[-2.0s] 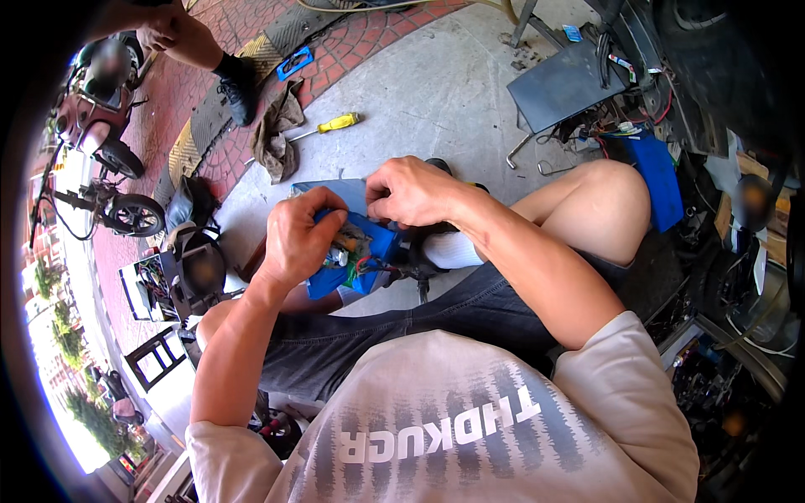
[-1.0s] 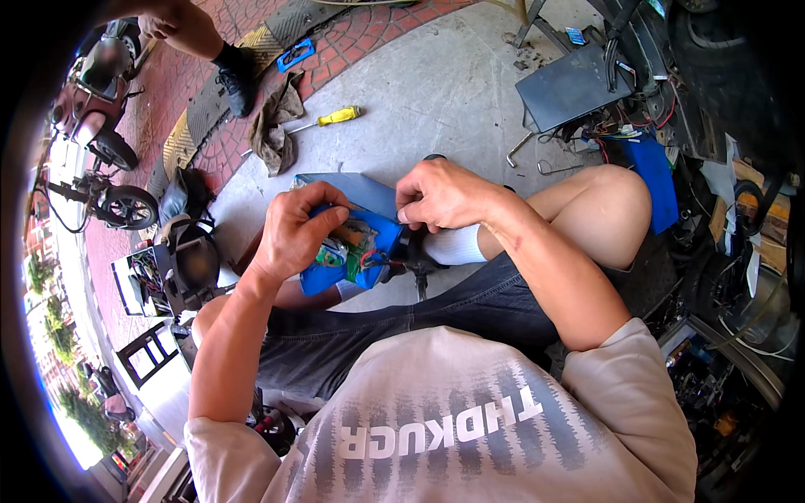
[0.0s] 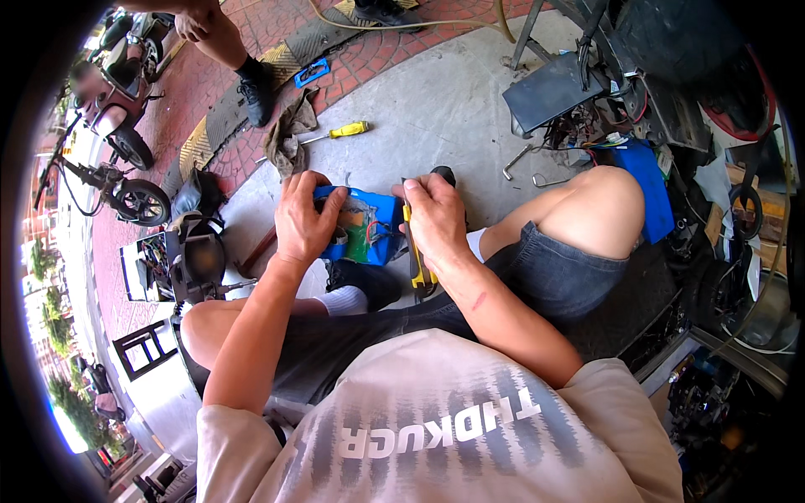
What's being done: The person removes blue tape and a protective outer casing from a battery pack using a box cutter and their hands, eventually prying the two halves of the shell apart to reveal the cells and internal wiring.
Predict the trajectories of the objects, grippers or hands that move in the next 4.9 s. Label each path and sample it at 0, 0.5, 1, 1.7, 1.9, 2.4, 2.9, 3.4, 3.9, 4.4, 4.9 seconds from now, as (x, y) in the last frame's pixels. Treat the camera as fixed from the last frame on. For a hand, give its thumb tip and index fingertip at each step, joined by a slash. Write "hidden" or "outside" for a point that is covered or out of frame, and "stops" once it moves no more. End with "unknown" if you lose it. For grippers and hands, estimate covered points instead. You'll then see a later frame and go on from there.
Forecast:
blue-wrapped battery pack with cable: (358, 226) (359, 231) (371, 241) (351, 234) (347, 232) (347, 240) (344, 241) (363, 236) (376, 227) stops
yellow and black box cutter: (416, 249) (436, 196) (466, 190) (462, 194) (432, 208) (415, 219) (405, 219) (429, 194) (439, 181) (448, 167) (456, 155)
left hand: (342, 193)/(324, 190) (334, 208)/(318, 202) (391, 202)/(383, 176) (299, 204)/(293, 173) (301, 257)/(281, 219) (305, 214)/(299, 207) (343, 186)/(339, 177) (356, 210)/(340, 204) (360, 194)/(347, 195) (361, 196)/(354, 191) (355, 197)/(350, 193)
right hand: (404, 180)/(401, 189) (382, 156)/(385, 166) (423, 145)/(421, 155) (442, 129)/(436, 140) (393, 162)/(392, 174) (369, 186)/(372, 195) (376, 203)/(382, 210) (396, 149)/(393, 159) (379, 162)/(383, 166) (374, 175)/(379, 176) (371, 175)/(376, 177)

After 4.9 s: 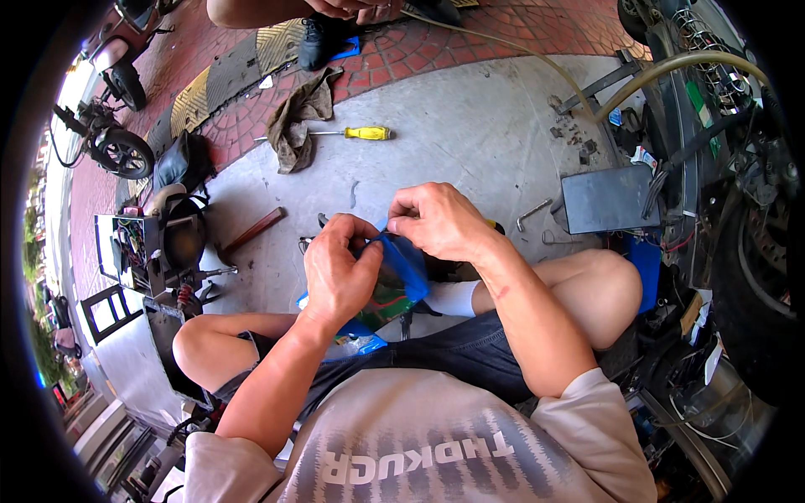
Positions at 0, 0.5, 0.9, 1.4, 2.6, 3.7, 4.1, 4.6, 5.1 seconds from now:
blue-wrapped battery pack with cable: (390, 279) (388, 281) (388, 283) (389, 282) (390, 279) (383, 294) (384, 302) (385, 302) (364, 277)
yellow and black box cutter: (491, 228) (483, 238) (485, 244) hidden hidden hidden (480, 288) (434, 315) (421, 300)
left hand: (371, 244)/(366, 237) (365, 245)/(363, 243) (366, 245)/(363, 243) (367, 245)/(364, 244) (373, 254)/(368, 246) (384, 261)/(383, 255) (411, 249)/(400, 246) (408, 294)/(417, 269) (351, 210)/(345, 197)
right hand: (393, 225)/(397, 223) (389, 225)/(393, 222) (389, 227)/(393, 224) (394, 232)/(397, 229) (412, 256)/(411, 249) (433, 279)/(440, 277) (445, 249)/(445, 254) (433, 263)/(425, 269) (388, 208)/(390, 213)

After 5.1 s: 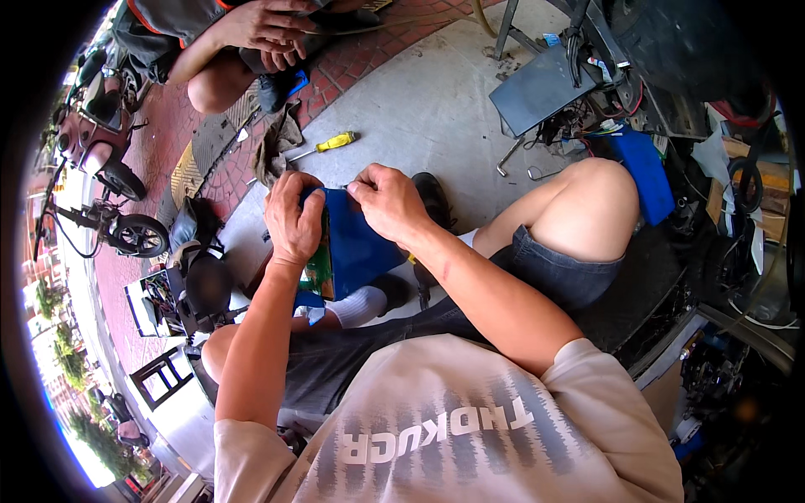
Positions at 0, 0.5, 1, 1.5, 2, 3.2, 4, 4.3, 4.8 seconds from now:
yellow and black box cutter: (413, 259) hidden hidden hidden (416, 251) (407, 266) (409, 281) (391, 282) (410, 251)
left hand: (319, 194)/(312, 186) (322, 199)/(316, 191) (315, 196)/(312, 191) (317, 194)/(315, 191) (315, 194)/(312, 192) (310, 202)/(311, 200) (316, 193)/(320, 193) (312, 191)/(318, 192) (324, 170)/(329, 165)
right hand: (352, 184)/(358, 190) (341, 186)/(347, 186) (337, 186)/(340, 181) (344, 183)/(338, 183) (341, 190)/(346, 194) (341, 198)/(348, 201) (345, 217)/(351, 221) (343, 239)/(345, 247) (376, 188)/(372, 199)

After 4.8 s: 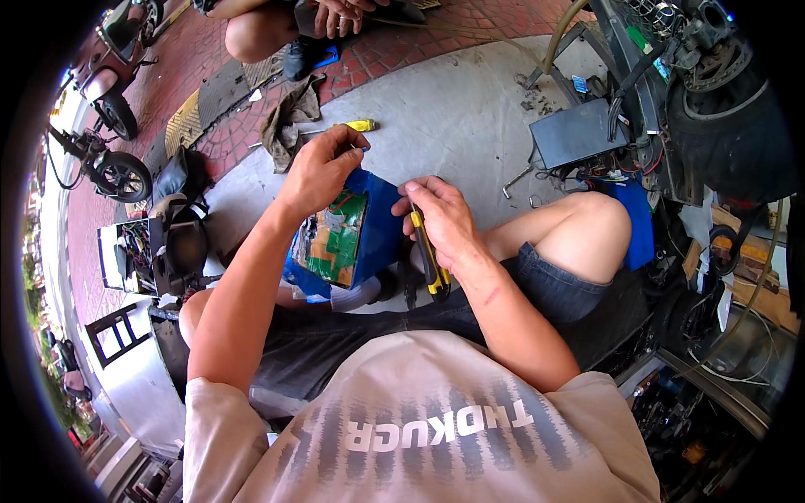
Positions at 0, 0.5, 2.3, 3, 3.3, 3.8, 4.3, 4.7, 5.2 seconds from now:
blue-wrapped battery pack with cable: (345, 233) (340, 230) (393, 231) (400, 230) (406, 229) (400, 228) stops
yellow and black box cutter: (426, 251) (422, 251) (463, 235) (465, 239) (458, 249) (450, 244) (483, 228) (456, 257) (433, 246)
strip of blue tape wrap: (302, 277) (290, 258) (276, 158) (260, 244) (247, 266) stops
left hand: (357, 152)/(361, 148) (349, 178)/(357, 172) (171, 127)/(171, 131) (222, 179)/(206, 173) (381, 243)/(353, 232) (378, 240)/(359, 236) (281, 182)/(278, 181) (353, 203)/(362, 192) (362, 206)/(355, 203)
right hand: (407, 184)/(398, 193) (374, 192)/(380, 179) (419, 194)/(424, 189) (470, 182)/(464, 187) (456, 198)/(448, 205) (443, 195)/(441, 196) (495, 188)/(484, 184) (446, 246)/(439, 245) (419, 243)/(431, 240)

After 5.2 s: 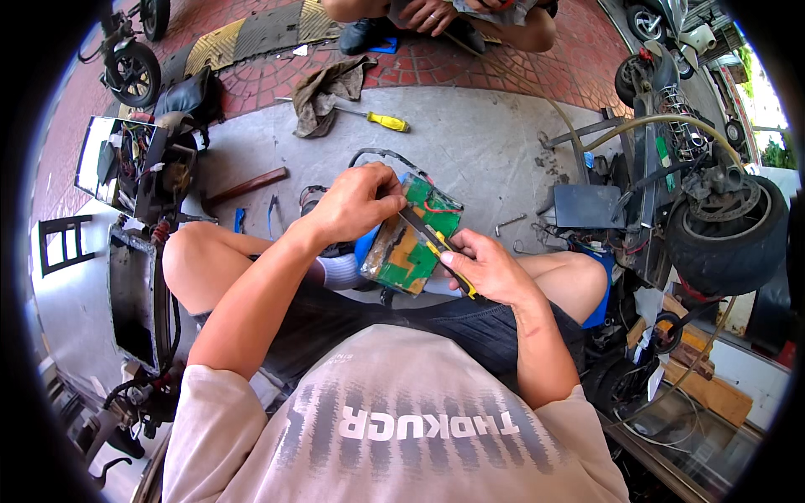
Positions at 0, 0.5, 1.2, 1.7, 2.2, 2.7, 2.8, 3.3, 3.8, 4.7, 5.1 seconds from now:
yellow and black box cutter: (449, 260) (449, 226) (450, 231) (448, 229) (440, 241) (438, 248) (436, 250) (434, 254) (429, 262) (447, 261) (470, 251)
left hand: (400, 203)/(391, 197) (407, 177)/(393, 176) (405, 184)/(391, 189) (402, 185)/(390, 189) (394, 205)/(381, 206) (389, 214)/(377, 217) (389, 215)/(377, 219) (391, 215)/(379, 220) (386, 222)/(375, 226) (393, 256)/(373, 219) (375, 242)/(365, 238)
right hand: (441, 254)/(446, 254) (452, 227)/(462, 230) (450, 234)/(462, 239) (448, 236)/(461, 236) (444, 250)/(457, 246) (440, 255)/(454, 252) (439, 255)/(456, 254) (438, 259)/(452, 259) (434, 267)/(449, 266) (449, 263)/(454, 267) (474, 249)/(473, 255)

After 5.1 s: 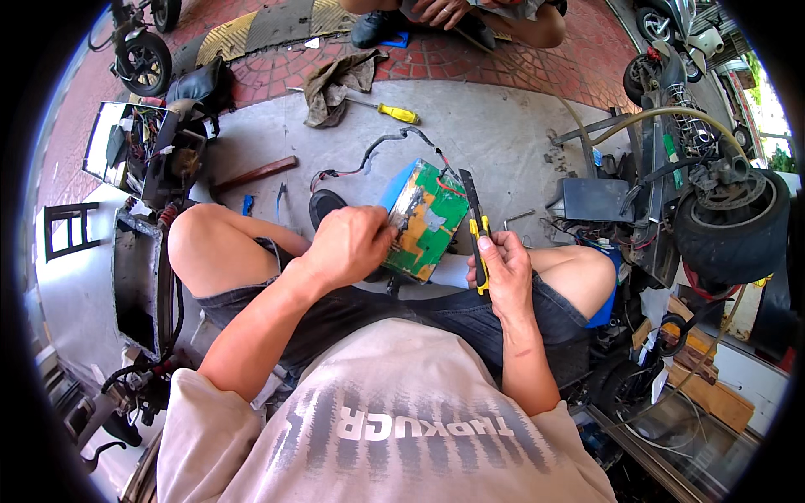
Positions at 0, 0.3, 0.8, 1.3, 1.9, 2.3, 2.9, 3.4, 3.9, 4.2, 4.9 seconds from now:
blue-wrapped battery pack with cable: (423, 221) (418, 222) (424, 210) (420, 211) (416, 213) (435, 205) (418, 210) stops
yellow and black box cutter: (478, 239) (483, 239) (474, 242) (490, 259) (506, 252) (569, 248) (523, 250) (520, 249) (520, 250) (521, 249) (531, 243)
left hand: (383, 227)/(373, 224) (344, 173)/(337, 139) (397, 258)/(389, 186) (382, 253)/(375, 235) (404, 271)/(402, 274) (428, 254)/(423, 187) (397, 266)/(427, 200) (400, 265)/(424, 200) (398, 264)/(419, 202) (397, 264)/(412, 209) (422, 252)/(427, 182)
right hand: (482, 237)/(482, 243) (485, 233)/(481, 235) (479, 233)/(465, 221) (495, 238)/(491, 201) (523, 224)/(503, 201) (557, 229)/(543, 219) (503, 238)/(488, 228) (499, 240)/(484, 229) (499, 240)/(486, 227) (501, 240)/(488, 227) (519, 230)/(504, 218)

